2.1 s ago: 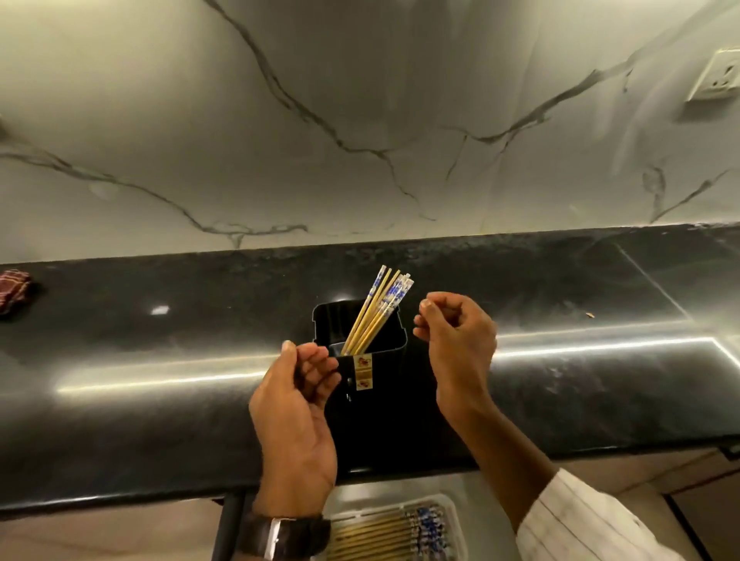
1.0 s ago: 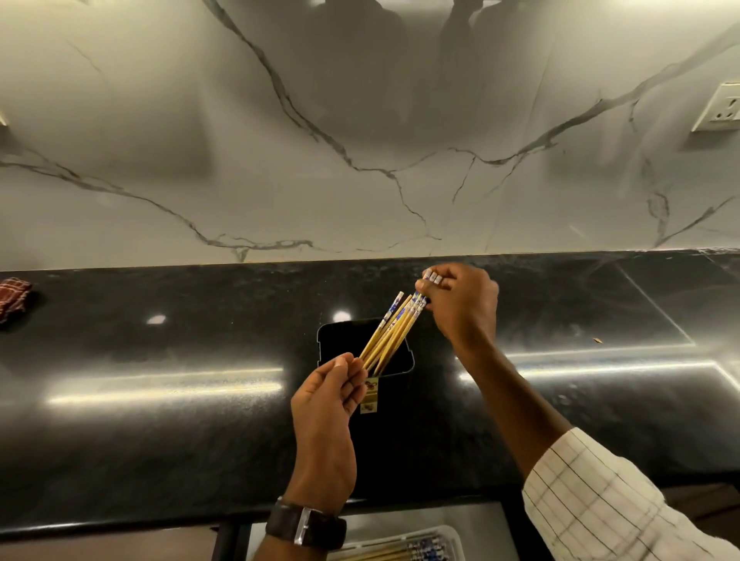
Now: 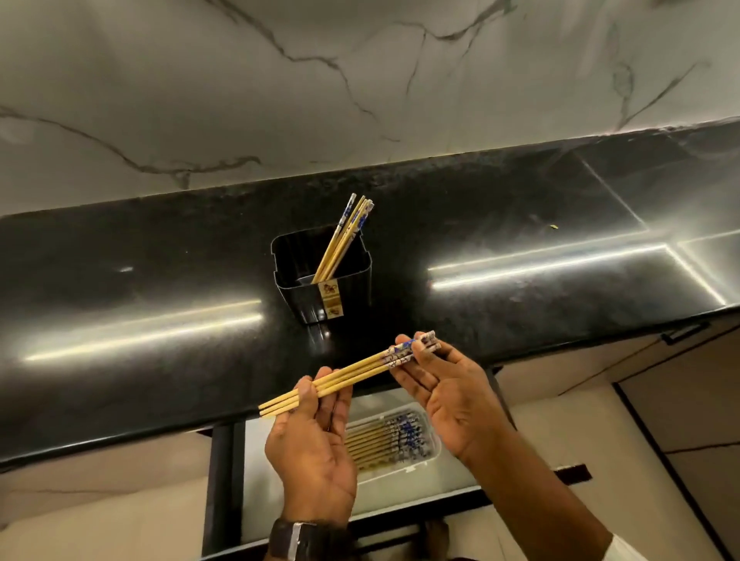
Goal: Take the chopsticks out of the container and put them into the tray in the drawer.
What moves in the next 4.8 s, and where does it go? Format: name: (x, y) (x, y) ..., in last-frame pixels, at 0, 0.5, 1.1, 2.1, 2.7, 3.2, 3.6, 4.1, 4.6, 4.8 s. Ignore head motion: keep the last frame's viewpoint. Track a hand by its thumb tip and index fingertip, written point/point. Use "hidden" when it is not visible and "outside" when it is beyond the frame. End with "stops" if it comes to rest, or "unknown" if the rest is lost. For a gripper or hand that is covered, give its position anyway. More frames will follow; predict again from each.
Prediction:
bunch of wooden chopsticks with blue-white ends: (348, 375) (359, 442) (364, 443) (368, 438) hidden hidden hidden hidden hidden hidden
bunch of wooden chopsticks with blue-white ends: (341, 243) (341, 243) (341, 243) (341, 243) (341, 243) (342, 245) (342, 246) (345, 240) (373, 194) (390, 242)
left hand: (310, 386)/(313, 378) (340, 446)/(337, 448) (329, 462)/(331, 455) (333, 440)/(344, 440) (279, 273)/(272, 276) (298, 277)/(277, 261) (299, 277)/(277, 262) (300, 273)/(276, 261) (292, 274)/(265, 269) (286, 252)/(268, 233)
right hand: (417, 349)/(412, 340) (404, 426)/(404, 427) (402, 430)/(399, 433) (405, 425)/(399, 424) (379, 292)/(372, 298) (351, 206)/(370, 203) (364, 204)/(361, 216) (361, 192)/(363, 210) (429, 130)/(430, 130) (445, 164)/(441, 162)

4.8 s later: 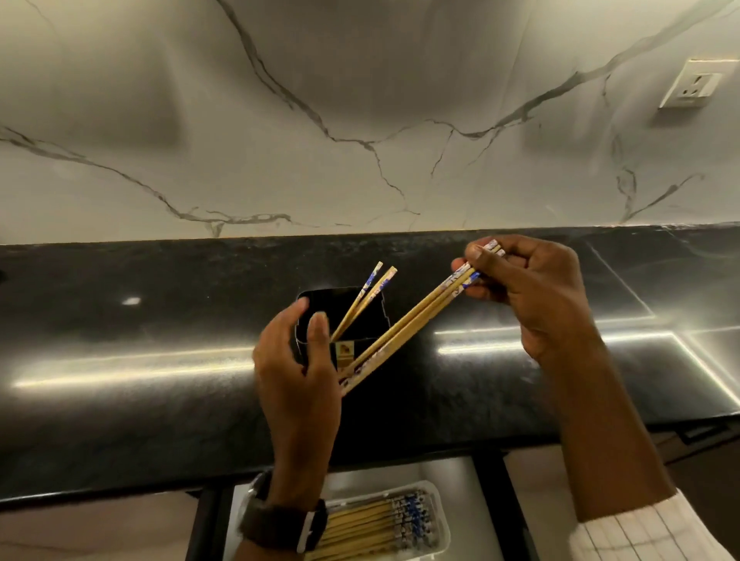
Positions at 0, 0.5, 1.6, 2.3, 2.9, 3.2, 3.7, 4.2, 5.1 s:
bunch of wooden chopsticks with blue-white ends: (416, 318) (396, 365) (378, 427) (377, 422) (341, 407) (346, 402) (375, 434) (366, 466) (367, 513)
left hand: (319, 318)/(302, 297) (389, 374)/(403, 381) (384, 418)/(404, 424) (370, 439)/(387, 447) (337, 364)/(360, 359) (343, 369)/(363, 354) (375, 415)/(404, 415) (375, 441)/(400, 449) (313, 510)/(314, 508)
right hand: (474, 253)/(471, 251) (430, 317)/(423, 306) (430, 326)/(419, 318) (466, 287)/(467, 287) (356, 499)/(352, 474) (371, 494)/(355, 474) (407, 346)/(419, 293) (402, 374)/(402, 336) (432, 516)/(432, 513)

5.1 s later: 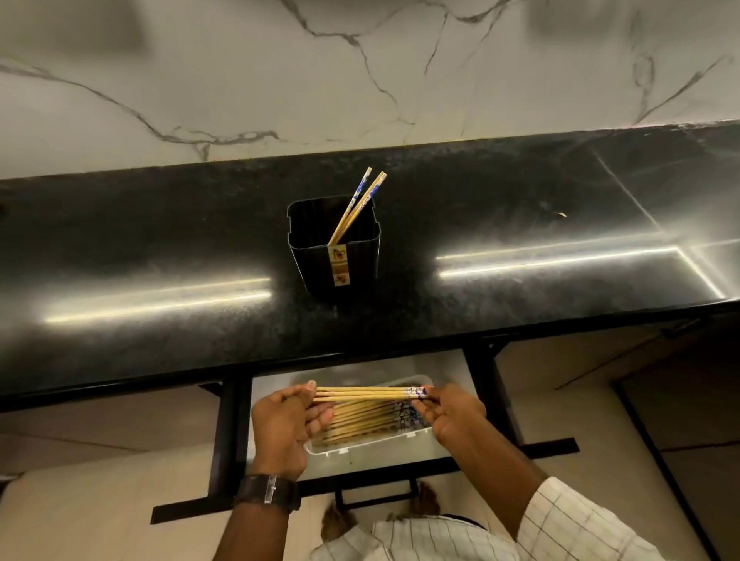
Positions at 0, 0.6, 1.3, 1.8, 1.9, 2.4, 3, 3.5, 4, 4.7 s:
bunch of wooden chopsticks with blue-white ends: (365, 394) (366, 420) (368, 416) hidden hidden hidden hidden hidden hidden hidden
bunch of wooden chopsticks with blue-white ends: (356, 209) (356, 209) (356, 209) (356, 209) (356, 209) (353, 212) (333, 206) (297, 201) (303, 182) (338, 260)
left hand: (317, 391)/(319, 391) (323, 426)/(321, 428) (325, 401)/(325, 406) (279, 326)/(281, 334) (274, 298)/(274, 311) (343, 241)/(332, 218) (353, 258)/(337, 228) (357, 259)/(339, 222) (352, 268)/(333, 237) (326, 246)/(332, 235)
right hand: (423, 396)/(423, 393) (415, 400)/(408, 403) (412, 398)/(408, 402) (411, 285)/(398, 302) (412, 240)/(400, 258) (357, 183)/(367, 188) (327, 185)/(336, 178) (287, 191)/(292, 185) (283, 146)/(282, 139) (383, 241)/(371, 235)

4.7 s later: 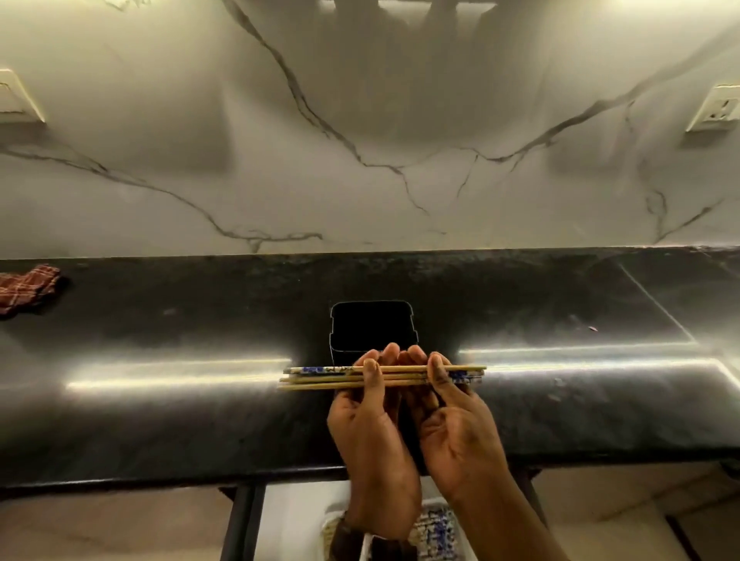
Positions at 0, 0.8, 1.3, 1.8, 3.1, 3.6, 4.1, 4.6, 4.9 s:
bunch of wooden chopsticks with blue-white ends: (383, 377) (366, 416) (399, 417) (376, 424) (372, 543) (381, 551) (391, 545) stops
left hand: (376, 366)/(380, 354) (353, 404)/(362, 397) (412, 411)/(426, 405) (373, 410)/(382, 402) (360, 537)/(361, 530) (365, 554)/(360, 551) (364, 536)/(368, 543) (360, 515)/(371, 527) (357, 525)/(367, 541)
right hand: (429, 365)/(415, 354) (457, 418)/(462, 406) (500, 376)/(496, 337) (460, 395)/(462, 370) (435, 539)/(423, 534) (444, 537)/(426, 531) (444, 527)/(420, 522) (445, 533)/(426, 536) (433, 531)/(418, 530)

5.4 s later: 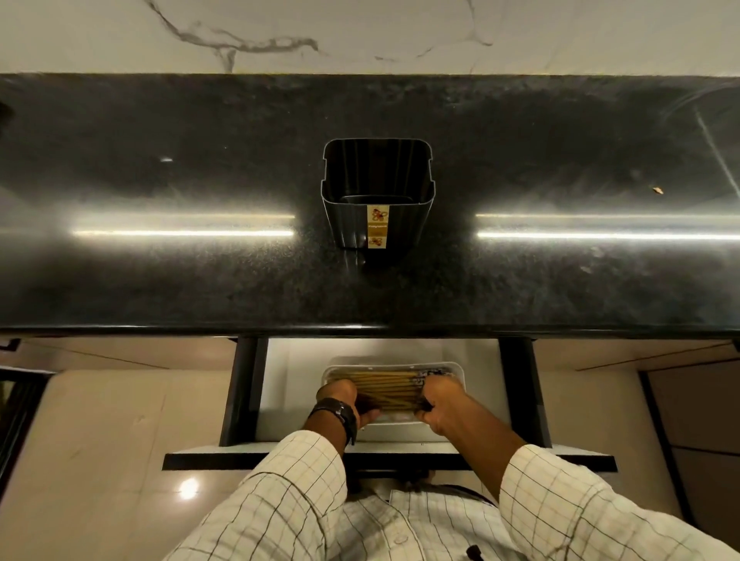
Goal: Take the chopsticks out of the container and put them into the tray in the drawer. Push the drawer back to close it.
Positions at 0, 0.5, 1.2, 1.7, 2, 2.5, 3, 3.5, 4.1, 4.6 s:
kitchen drawer with black handle: (386, 398) (386, 398) (386, 398) (386, 398) (382, 388) (385, 384) (389, 368) (388, 338) (384, 336) (387, 330)
left hand: (351, 388)/(356, 384) (357, 387)/(362, 390) (347, 374)/(353, 378) (378, 494)/(378, 481) outside/(359, 523) (364, 543)/(373, 504) (357, 492)/(368, 434) (367, 425)/(370, 373) (372, 405)/(367, 373) (368, 391)/(374, 342)
right hand: (424, 385)/(414, 380) (432, 389)/(422, 383) (442, 389)/(436, 387) (440, 445)/(438, 437) (423, 473)/(423, 456) (423, 538)/(411, 494) (425, 492)/(415, 438) (415, 419)/(410, 374) (407, 394)/(412, 350) (416, 392)/(422, 350)

